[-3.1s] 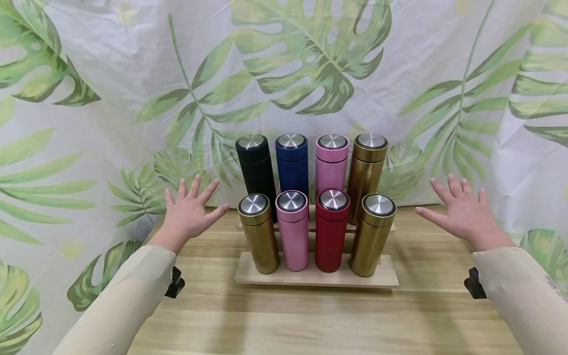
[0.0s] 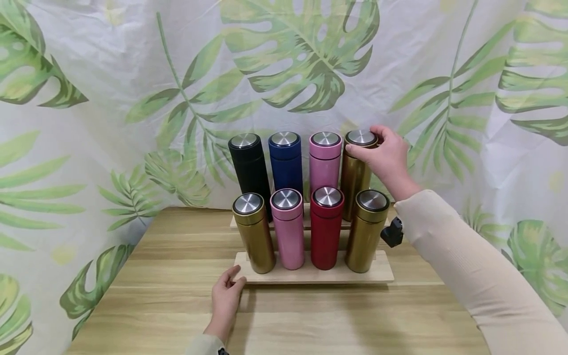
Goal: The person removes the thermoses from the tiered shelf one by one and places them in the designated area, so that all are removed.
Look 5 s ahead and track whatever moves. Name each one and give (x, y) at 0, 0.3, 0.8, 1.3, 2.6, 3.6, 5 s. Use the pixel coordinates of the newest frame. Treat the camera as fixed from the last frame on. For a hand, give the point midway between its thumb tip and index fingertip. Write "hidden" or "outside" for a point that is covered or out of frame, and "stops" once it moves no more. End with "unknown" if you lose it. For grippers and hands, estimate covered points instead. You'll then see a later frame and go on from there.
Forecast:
gold thermos: (357, 173) (361, 168) (373, 163) (400, 161) (445, 193) (441, 215) (446, 217)
right hand: (348, 138) (354, 131) (368, 124) (398, 121) (450, 157) (443, 184) (401, 127)

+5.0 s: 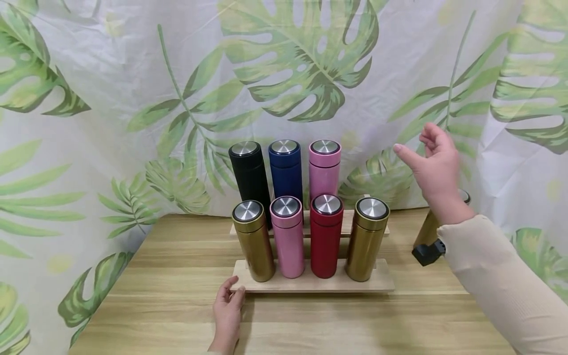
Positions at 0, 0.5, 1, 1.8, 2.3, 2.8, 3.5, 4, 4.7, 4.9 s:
pink thermos: (324, 177) (324, 177) (324, 177) (323, 178) (325, 178) (330, 173) (345, 174) (360, 178) (393, 185) (402, 187)
right hand: (398, 134) (349, 143) (324, 152) (312, 156) (315, 156) (321, 149) (337, 145) (354, 147) (386, 153) (395, 155)

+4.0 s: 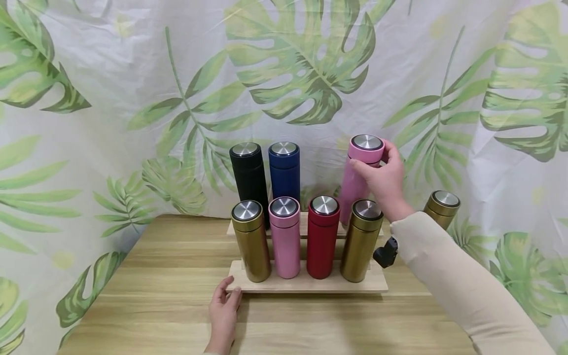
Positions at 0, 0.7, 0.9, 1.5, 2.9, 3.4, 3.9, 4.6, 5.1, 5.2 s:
pink thermos: (358, 179) (391, 187) (399, 189) (424, 212) (448, 252) stops
right hand: (352, 151) (382, 156) (390, 159) (422, 180) (447, 224) (452, 223) (463, 189) (397, 149) (348, 149) (338, 150)

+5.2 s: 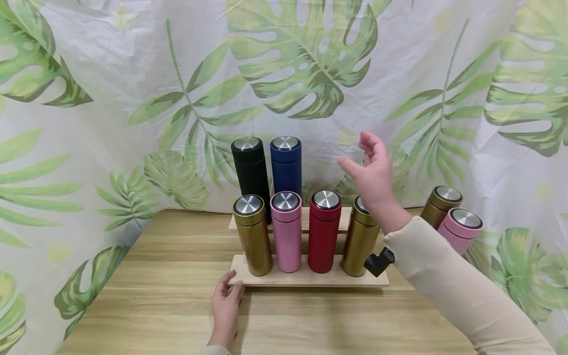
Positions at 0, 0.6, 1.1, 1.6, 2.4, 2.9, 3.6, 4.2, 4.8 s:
navy blue thermos: (287, 174) (287, 174) (287, 174) (286, 175) (288, 175) (295, 171) (320, 166) (343, 164) (372, 167)
right hand: (339, 145) (303, 145) (289, 149) (278, 155) (280, 157) (289, 151) (314, 141) (339, 139) (370, 141)

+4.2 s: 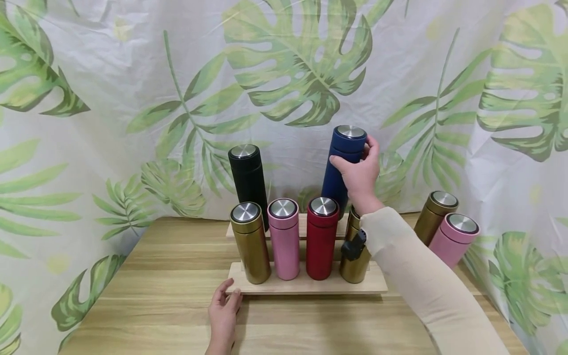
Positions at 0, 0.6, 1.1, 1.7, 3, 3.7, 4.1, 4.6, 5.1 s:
navy blue thermos: (340, 171) (367, 173) (393, 180) (406, 187) (402, 218) (400, 220) (404, 216) stops
right hand: (336, 145) (366, 148) (390, 152) (403, 159) (397, 196) (394, 203) (397, 182) (376, 155) (335, 149)

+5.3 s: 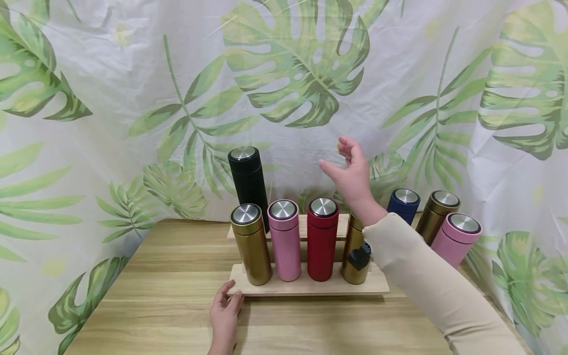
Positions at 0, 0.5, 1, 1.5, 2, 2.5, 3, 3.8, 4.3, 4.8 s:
black thermos: (248, 184) (248, 184) (248, 184) (248, 184) (248, 185) (249, 186) (254, 186) (269, 181) (293, 174) (320, 171)
right hand: (319, 150) (287, 156) (260, 161) (246, 161) (240, 158) (237, 162) (241, 163) (260, 155) (286, 147) (314, 144)

